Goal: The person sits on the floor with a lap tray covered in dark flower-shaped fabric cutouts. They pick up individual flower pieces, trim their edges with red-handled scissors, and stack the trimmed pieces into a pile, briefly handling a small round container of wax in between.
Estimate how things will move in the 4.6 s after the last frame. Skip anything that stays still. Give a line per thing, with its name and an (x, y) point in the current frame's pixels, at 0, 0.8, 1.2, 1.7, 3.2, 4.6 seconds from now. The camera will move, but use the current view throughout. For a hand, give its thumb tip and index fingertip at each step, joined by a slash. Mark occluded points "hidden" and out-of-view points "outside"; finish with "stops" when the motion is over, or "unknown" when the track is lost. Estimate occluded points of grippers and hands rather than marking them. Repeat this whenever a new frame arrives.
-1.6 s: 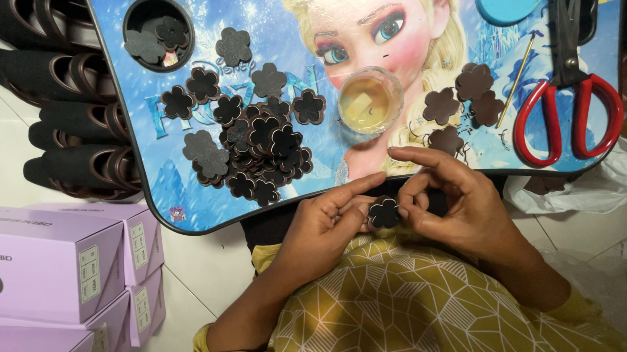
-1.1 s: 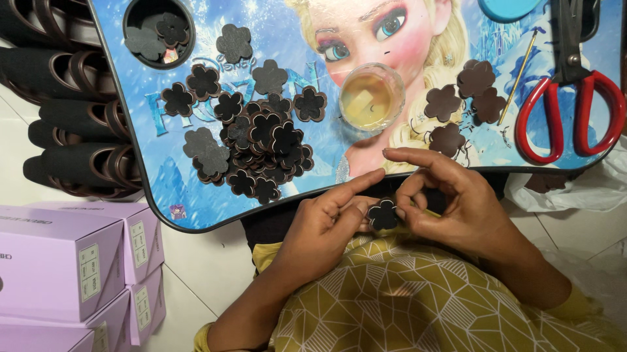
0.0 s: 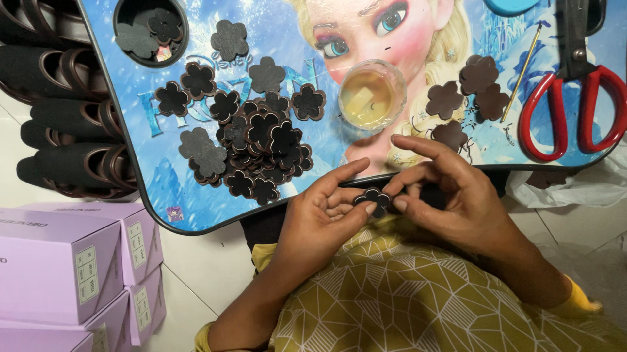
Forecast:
black flower cutout with light outline: (372, 202) (373, 201) (377, 196) (379, 194) (285, 143) (254, 138)
bunch of brown flower cutouts: (472, 92) (472, 92) (472, 92) (472, 92) (460, 93) (450, 153)
left hand: (370, 210)/(365, 164) (371, 210)/(363, 164) (377, 222)/(368, 164) (371, 209)/(361, 162) (303, 170)/(287, 152) (385, 189)/(393, 171)
right hand: (399, 206)/(396, 140) (398, 199)/(394, 141) (397, 197)/(398, 134) (400, 195)/(401, 132) (497, 95)/(567, 36) (454, 162)/(467, 91)

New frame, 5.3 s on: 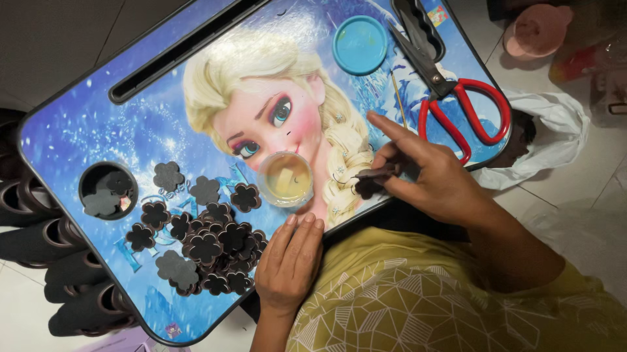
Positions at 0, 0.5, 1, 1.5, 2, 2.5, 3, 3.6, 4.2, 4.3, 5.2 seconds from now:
bunch of brown flower cutouts: (378, 174) (384, 152) (486, 157) (510, 141) (510, 141) (510, 141) (510, 141) hidden hidden hidden hidden
single brown flower cutout: (367, 188) (367, 188) (363, 173) (417, 220) (523, 157) hidden hidden hidden hidden hidden hidden
small clear jar of yellow wax: (286, 181) (286, 181) (286, 181) (286, 181) (286, 181) (286, 181) (295, 178) (327, 181) (319, 183) (321, 183) (334, 194)
left hand: (315, 232)/(316, 221) (317, 230)/(322, 214) (337, 194)/(343, 175) (388, 221)/(394, 206) (290, 223)/(260, 205) (294, 207)/(192, 192) (321, 183)/(231, 153) (356, 199)/(258, 167) (352, 199)/(255, 174) (355, 200)/(252, 172) (358, 210)/(272, 177)
right hand: (384, 182)/(372, 113) (387, 171)/(407, 104) (508, 163)/(577, 103) (433, 225)/(467, 170) (535, 184)/(626, 144) (472, 193)/(506, 149) (368, 168)/(355, 128) (365, 188)/(359, 162) (360, 188)/(359, 173) (367, 185)/(364, 172) (387, 170)/(375, 178)

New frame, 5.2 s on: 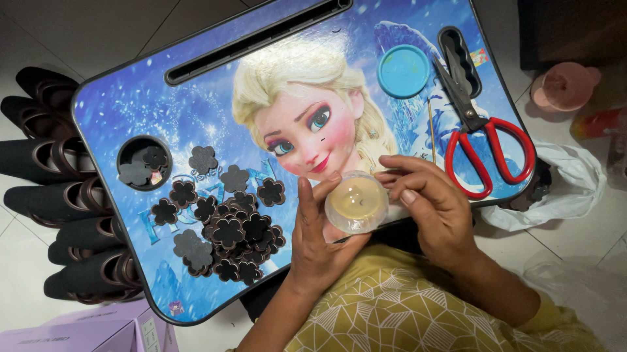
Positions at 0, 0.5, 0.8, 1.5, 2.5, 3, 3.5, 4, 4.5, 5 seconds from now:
small clear jar of yellow wax: (357, 202) (348, 201) (350, 202) (344, 198) (346, 199) (355, 202) (352, 200) (351, 197) (334, 194) (340, 192)
left hand: (370, 224)/(300, 177) (370, 221)/(289, 180) (361, 226)/(296, 182) (368, 223)/(283, 174) (370, 219)/(282, 168) (373, 224)/(295, 169) (371, 219)/(290, 171) (373, 220)/(285, 170) (361, 213)/(270, 172) (360, 210)/(289, 168)
right hand: (407, 190)/(394, 196) (403, 181)/(387, 183) (399, 198)/(382, 184) (398, 205)/(382, 187) (419, 190)/(401, 186) (404, 195)/(385, 181) (408, 192)/(390, 180) (413, 185)/(397, 177) (403, 213)/(386, 201) (418, 130)/(423, 96)

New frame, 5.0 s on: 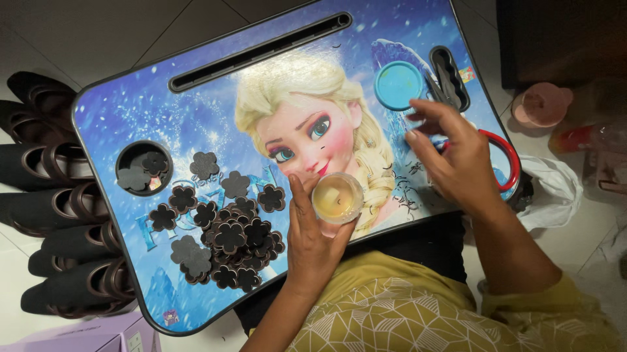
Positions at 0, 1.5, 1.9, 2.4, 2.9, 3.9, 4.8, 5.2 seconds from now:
small clear jar of yellow wax: (337, 199) (356, 189) (396, 56) stops
round blue lid: (400, 86) (358, 184) (401, 46) (399, 33) stops
red-handled scissors: (464, 139) (464, 139) (464, 139) (464, 139) (460, 136) (438, 317) (434, 331) (416, 313)
left hand: (356, 218)/(289, 175) (369, 208)/(305, 163) (338, 238)/(293, 213) (281, 260)/(262, 249) (324, 260)/(321, 251) (415, 261)/(398, 210) (425, 271)/(371, 193) (349, 202)/(319, 163)
right hand: (411, 141)/(416, 109) (363, 214)/(360, 139) (386, 75)/outside (465, 109)/(482, 93) (464, 180)/(486, 154) (512, 324)/(390, 312) (511, 328)/(386, 318) (497, 303)/(389, 308)

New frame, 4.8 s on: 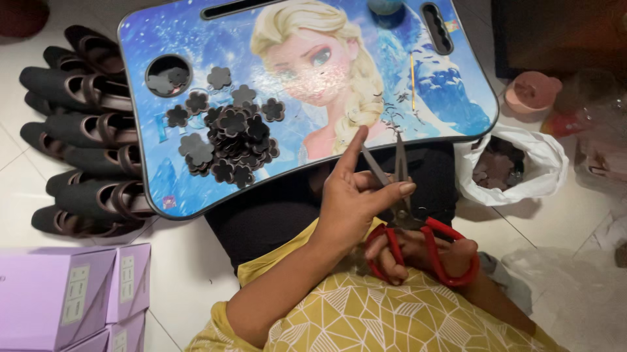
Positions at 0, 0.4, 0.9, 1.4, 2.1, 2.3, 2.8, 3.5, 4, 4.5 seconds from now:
black flower cutout with light outline: (232, 121) (232, 121) (241, 127) (293, 144) (348, 165) (345, 167) (337, 171) (339, 173) (344, 162) (347, 153)
red-handled scissors: (405, 218) (388, 213) (379, 178) (355, 164) (368, 156) (362, 159) (359, 160) (359, 159) (357, 146) (360, 138)
left hand: (405, 189)/(363, 130) (340, 120)/(318, 96) (251, 132)/(225, 116) (291, 149)/(264, 128) (351, 169)/(335, 146) (348, 169)/(335, 149) (341, 173)/(327, 152) (342, 177)/(330, 158) (347, 167)/(337, 147) (350, 157)/(341, 137)
right hand: (483, 243)/(368, 255) (472, 227)/(372, 250) (408, 210)/(367, 216) (393, 214)/(344, 212) (388, 216)/(354, 198) (378, 214)/(348, 200) (375, 213)/(346, 209) (373, 212)/(355, 220) (381, 205)/(366, 214) (387, 202)/(378, 212)

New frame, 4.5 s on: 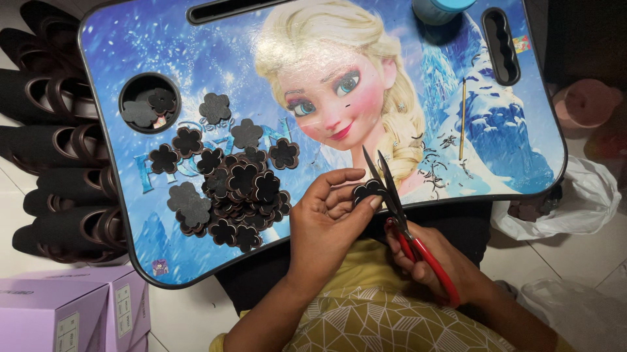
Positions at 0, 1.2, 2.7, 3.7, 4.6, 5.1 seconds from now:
black flower cutout with light outline: (369, 194) (372, 200) (367, 200) (374, 214) (381, 216) (384, 216)
red-handled scissors: (398, 215) (399, 223) (401, 228) stops
left hand: (374, 202)/(362, 173) (376, 206)/(365, 178) (370, 205)/(360, 176) (378, 215)/(376, 197) (384, 216)/(374, 186) (389, 218)/(380, 197)
right hand: (418, 271)/(399, 255) (420, 280)/(384, 244) (425, 282)/(404, 258) (419, 285)/(384, 249) (423, 285)/(383, 247) (422, 283)/(387, 254)

